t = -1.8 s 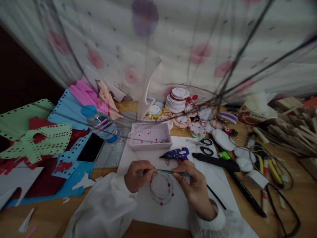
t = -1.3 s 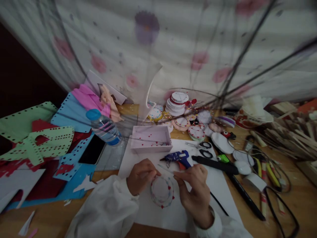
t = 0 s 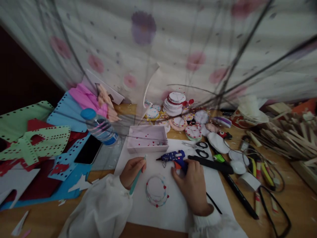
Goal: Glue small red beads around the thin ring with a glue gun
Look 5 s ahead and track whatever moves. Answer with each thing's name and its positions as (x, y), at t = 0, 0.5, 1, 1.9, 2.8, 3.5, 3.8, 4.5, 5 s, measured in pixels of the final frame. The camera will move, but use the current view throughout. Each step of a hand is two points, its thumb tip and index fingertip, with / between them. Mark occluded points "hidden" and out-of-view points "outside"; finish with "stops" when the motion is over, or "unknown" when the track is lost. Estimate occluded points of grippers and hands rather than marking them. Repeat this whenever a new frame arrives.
teal tweezers: (137, 177) (138, 180) (139, 183) (138, 184) (139, 184) (140, 184) (139, 178) (183, 166) (174, 172)
blue hot glue gun: (176, 157) (182, 156) (180, 158) (179, 159) (178, 159) (174, 155) stops
left hand: (145, 160)/(141, 172) (148, 162)/(142, 174) (151, 166)/(144, 179) (151, 167)/(144, 178) (151, 167)/(144, 179) (146, 163)/(148, 177) (143, 159)/(143, 169) (149, 168)/(145, 178) (151, 179)/(148, 183)
right hand: (175, 166)/(184, 161) (179, 167)/(191, 160) (177, 168)/(189, 164) (177, 169)/(187, 165) (178, 169)/(188, 164) (173, 173)/(173, 168) (145, 179)/(140, 176) (176, 164)/(178, 165) (171, 172)/(172, 172)

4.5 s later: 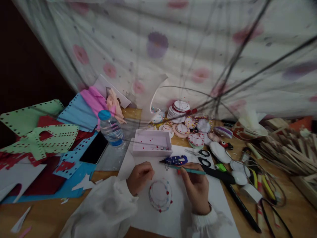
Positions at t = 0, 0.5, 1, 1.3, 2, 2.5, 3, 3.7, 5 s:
teal tweezers: (188, 170) (180, 175) (178, 176) (178, 176) (177, 177) (184, 177) (182, 182) (179, 186) (176, 183)
left hand: (154, 171)/(150, 180) (155, 182)/(152, 186) (156, 181)/(153, 186) (156, 180)/(153, 186) (155, 180)/(153, 185) (156, 178)/(150, 184) (159, 214)/(155, 176) (162, 207)/(159, 181) (160, 208)/(156, 175)
right hand: (182, 168)/(183, 169) (176, 175)/(177, 176) (173, 177)/(175, 177) (173, 177)/(175, 177) (173, 177)/(174, 177) (187, 176)/(185, 175) (175, 181)/(175, 185) (172, 183)/(171, 189) (169, 180)/(169, 186)

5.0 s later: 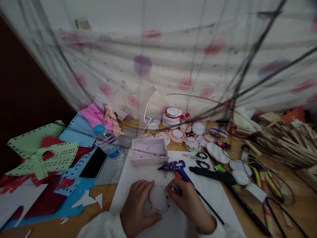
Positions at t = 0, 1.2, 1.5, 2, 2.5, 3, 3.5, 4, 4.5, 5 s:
teal tweezers: (176, 190) (176, 188) (175, 190) (194, 174) (178, 144) (166, 150) (166, 154) (166, 154) (176, 159) (183, 183)
left hand: (161, 219)/(155, 183) (160, 211)/(157, 185) (161, 213)/(158, 186) (151, 200)/(148, 174) (143, 169)/(144, 166) (143, 169)/(144, 167) (143, 170)/(144, 167) (142, 170)/(144, 167) (142, 170)/(143, 156) (152, 171)/(155, 171)
right hand: (168, 188)/(169, 194) (168, 186)/(168, 192) (168, 187)/(167, 193) (189, 166)/(180, 172) (169, 140)/(168, 148) (160, 151)/(160, 151) (160, 154)/(161, 155) (161, 154)/(160, 155) (166, 156)/(168, 157) (172, 177)/(174, 178)

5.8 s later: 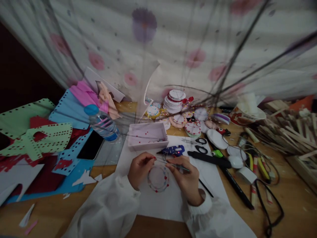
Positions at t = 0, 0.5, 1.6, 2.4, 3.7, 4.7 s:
teal tweezers: (176, 166) (177, 165) (177, 169) (156, 165) (140, 173) (141, 176)
small red bead: (155, 159) (156, 158) hidden (150, 152) (150, 152) (153, 155)
left hand: (155, 160)/(156, 161) (155, 160)/(157, 160) (156, 161)/(159, 164) (156, 159)/(157, 167) (149, 159)/(145, 168) (151, 163)/(146, 173)
right hand: (168, 164)/(170, 163) (169, 163)/(170, 163) (171, 166)/(171, 167) (161, 174)/(155, 168) (179, 160)/(188, 155) (178, 163)/(186, 158)

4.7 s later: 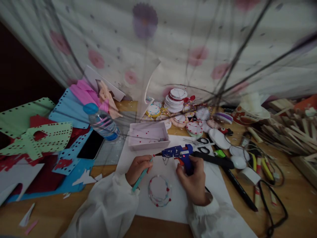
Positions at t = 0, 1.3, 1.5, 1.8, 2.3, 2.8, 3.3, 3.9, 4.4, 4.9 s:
teal tweezers: (141, 177) (141, 177) (141, 176) (141, 177) (141, 177) (141, 177) (146, 176) (147, 174) (170, 164) (177, 172)
small red bead: (154, 155) (153, 156) (153, 156) (153, 156) (153, 156) (154, 156) (151, 154) (147, 150) (151, 161) (156, 173)
left hand: (152, 163)/(146, 173) (152, 164)/(147, 173) (151, 164)/(147, 173) (151, 163)/(147, 173) (152, 163)/(147, 173) (151, 163)/(147, 173) (152, 161)/(151, 172) (150, 158)/(149, 165) (150, 155)/(151, 169) (155, 183)/(152, 184)
right hand: (179, 163)/(188, 158) (179, 164)/(188, 159) (179, 164)/(188, 158) (179, 164)/(188, 158) (179, 164)/(188, 159) (180, 163)/(189, 158) (177, 160)/(184, 154) (149, 170)/(147, 169) (165, 162)/(162, 161) (170, 170)/(174, 172)

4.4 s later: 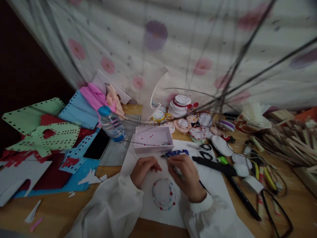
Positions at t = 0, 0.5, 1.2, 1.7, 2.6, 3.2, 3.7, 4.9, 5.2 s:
teal tweezers: (176, 167) (182, 176) (184, 172) (184, 170) (180, 178) (181, 177) (182, 176) (187, 173) (193, 170)
small red bead: (157, 163) (161, 175) (163, 170) (164, 167) (163, 168) (162, 167) (162, 169) stops
left hand: (156, 158)/(156, 171) (160, 185)/(157, 187) (163, 172)/(158, 180) (161, 175)/(157, 178) (163, 175)/(157, 179) (163, 171)/(156, 177) (163, 172)/(154, 178) (162, 170)/(154, 179) (151, 157)/(154, 149)
right hand: (171, 165)/(169, 164) (176, 173)/(179, 176) (178, 169)/(181, 172) (178, 167)/(181, 169) (173, 175)/(175, 174) (177, 177)/(178, 175) (176, 175)/(175, 173) (180, 172)/(182, 170) (185, 168)/(188, 167)

